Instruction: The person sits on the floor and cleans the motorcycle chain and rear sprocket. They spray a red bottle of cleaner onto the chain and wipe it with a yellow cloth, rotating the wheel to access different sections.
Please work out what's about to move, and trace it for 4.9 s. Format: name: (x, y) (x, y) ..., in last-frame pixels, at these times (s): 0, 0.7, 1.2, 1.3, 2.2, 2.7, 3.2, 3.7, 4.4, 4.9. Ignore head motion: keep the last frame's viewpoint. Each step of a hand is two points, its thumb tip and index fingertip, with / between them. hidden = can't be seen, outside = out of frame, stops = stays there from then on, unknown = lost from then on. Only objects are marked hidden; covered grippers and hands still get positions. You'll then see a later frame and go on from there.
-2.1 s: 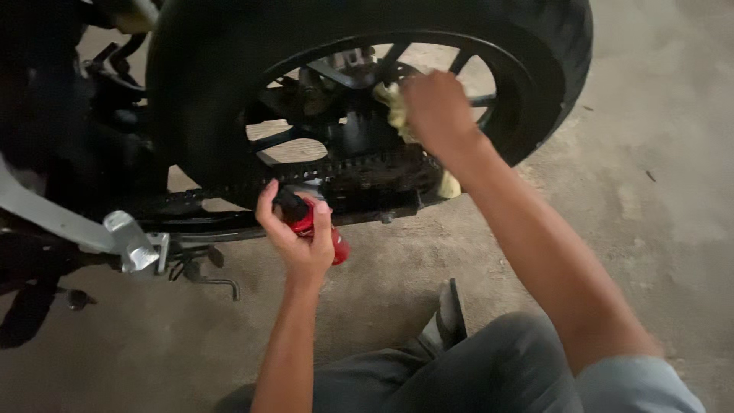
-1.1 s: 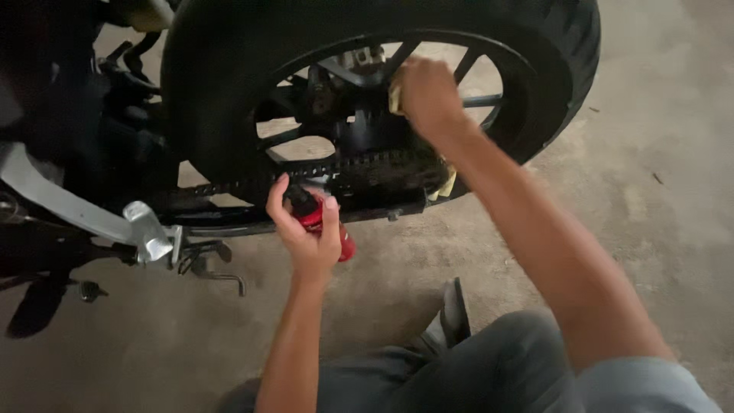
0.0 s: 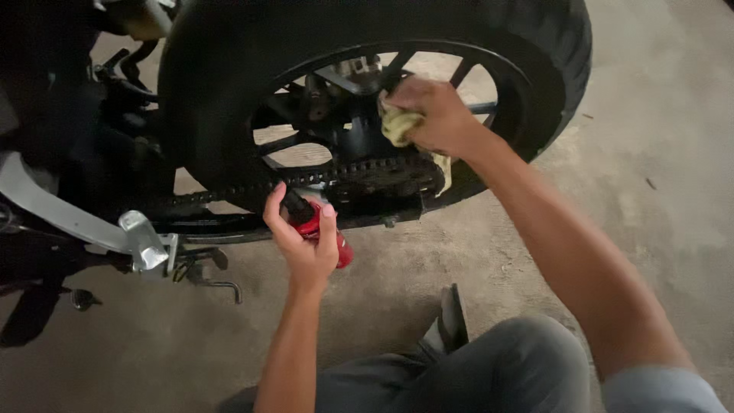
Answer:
yellow cloth: (401, 125) (407, 121) (445, 156) (453, 165) (420, 146) (414, 146) (436, 134) (417, 122) (427, 136) (444, 117)
right hand: (408, 131)/(386, 103) (419, 121)/(407, 98) (459, 135)/(443, 125) (468, 137)/(464, 120) (431, 125)/(430, 121) (418, 125)/(422, 152) (466, 100)/(440, 111) (422, 112)/(419, 113) (428, 123)/(430, 124) (424, 123)/(434, 96)

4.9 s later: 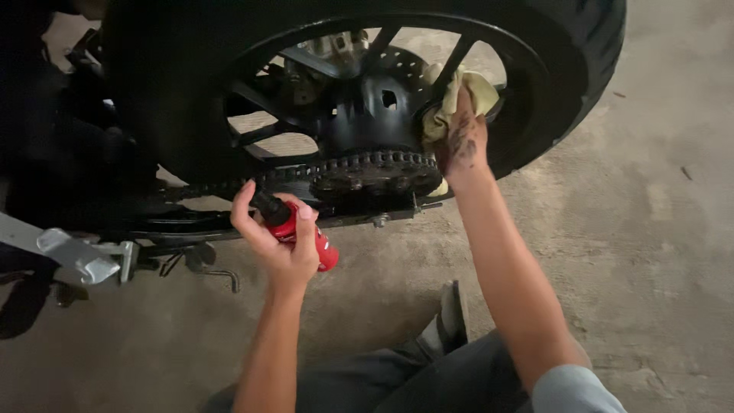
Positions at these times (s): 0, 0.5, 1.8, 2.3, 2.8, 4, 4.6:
yellow cloth: (452, 106) (461, 100) (452, 103) (458, 105) (451, 97) (430, 111) (432, 113)
right hand: (429, 113)/(441, 81) (489, 98)/(480, 79) (461, 96)/(450, 83) (471, 88)/(472, 78) (435, 113)/(430, 94) (423, 102)/(420, 99) (428, 110)/(428, 114)

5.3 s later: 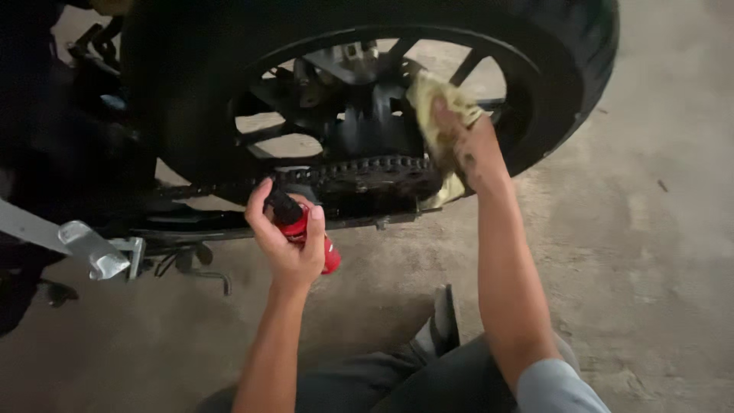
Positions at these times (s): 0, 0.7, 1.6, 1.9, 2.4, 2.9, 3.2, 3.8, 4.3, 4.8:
yellow cloth: (434, 112) (444, 89) (449, 136) (442, 148) (446, 140) (442, 125) (426, 88) (486, 118) (467, 111) (477, 115)
right hand: (437, 97)/(430, 102) (443, 85)/(459, 106) (464, 137)/(461, 94) (450, 162)/(450, 140) (441, 138)/(435, 125) (435, 106)/(450, 99) (412, 79)/(416, 69) (513, 103)/(511, 101) (484, 107)/(491, 90) (499, 122)/(505, 107)

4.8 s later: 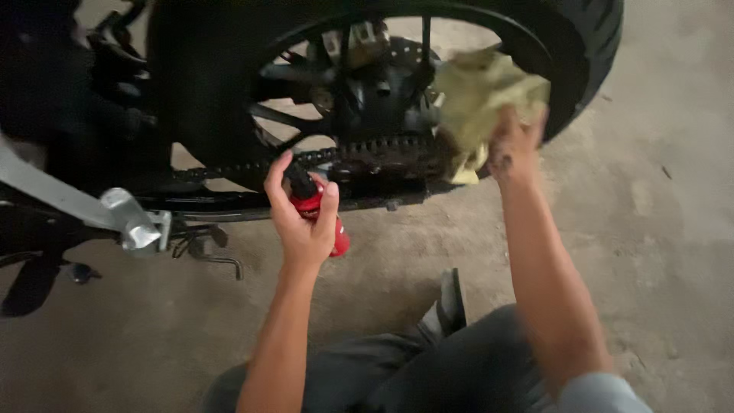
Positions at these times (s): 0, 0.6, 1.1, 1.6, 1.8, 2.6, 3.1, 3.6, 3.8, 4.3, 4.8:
red spray bottle: (315, 209) (362, 162) (392, 149) (329, 199) (312, 211) stops
yellow cloth: (482, 101) (500, 119) (498, 117) (471, 116) (431, 106) (369, 104) (457, 106) (441, 105) (444, 104) (395, 55) (437, 196)
left hand: (333, 186)/(291, 154) (377, 152)/(359, 121) (404, 133)/(396, 95) (349, 179)/(316, 164) (319, 195)/(276, 181) (320, 187)/(284, 163) (329, 188)/(295, 158) stops
right hand: (504, 107)/(509, 93) (545, 105)/(542, 102) (545, 107)/(530, 112) (493, 91)/(486, 87) (421, 114)/(423, 115) (353, 130)/(373, 129) (480, 90)/(463, 87) (453, 87)/(439, 83) (439, 110)/(441, 119) (422, 71)/(405, 33) (383, 89)/(384, 93)

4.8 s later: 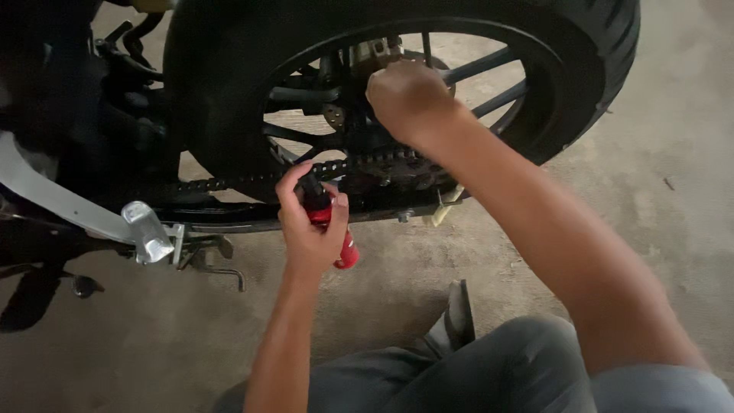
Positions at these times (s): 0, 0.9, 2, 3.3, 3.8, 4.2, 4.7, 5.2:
yellow cloth: (445, 204) (390, 116) (448, 121) (380, 94) (418, 131) (448, 129) stops
right hand: (391, 98)/(391, 102) (401, 121)/(410, 127) (441, 101)/(429, 73) (406, 97)/(398, 98) (436, 137)/(426, 135) (448, 85)/(447, 87) (453, 108)/(450, 94) (444, 96)/(430, 78)

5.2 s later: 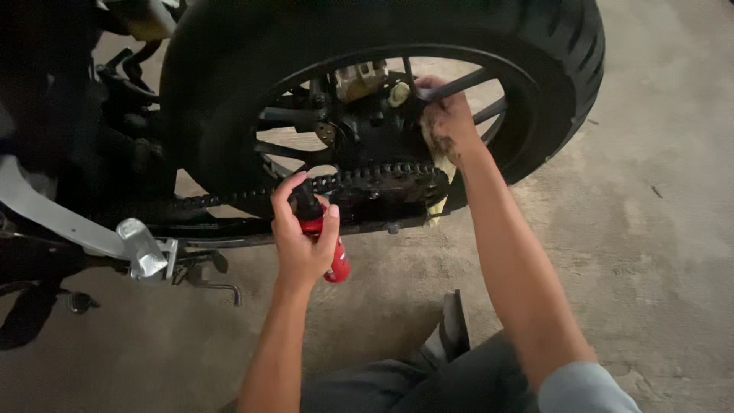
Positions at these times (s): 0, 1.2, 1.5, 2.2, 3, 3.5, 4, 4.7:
yellow cloth: (434, 138) (434, 128) (444, 197) (428, 141) (426, 85) (426, 79) (433, 75) (438, 198)
right hand: (427, 111)/(413, 94) (442, 125)/(445, 106) (396, 88)/(411, 66) (431, 74)/(423, 73) (419, 101)/(418, 94) (425, 83)/(418, 75) (435, 99)/(425, 88) (431, 96)/(425, 82)

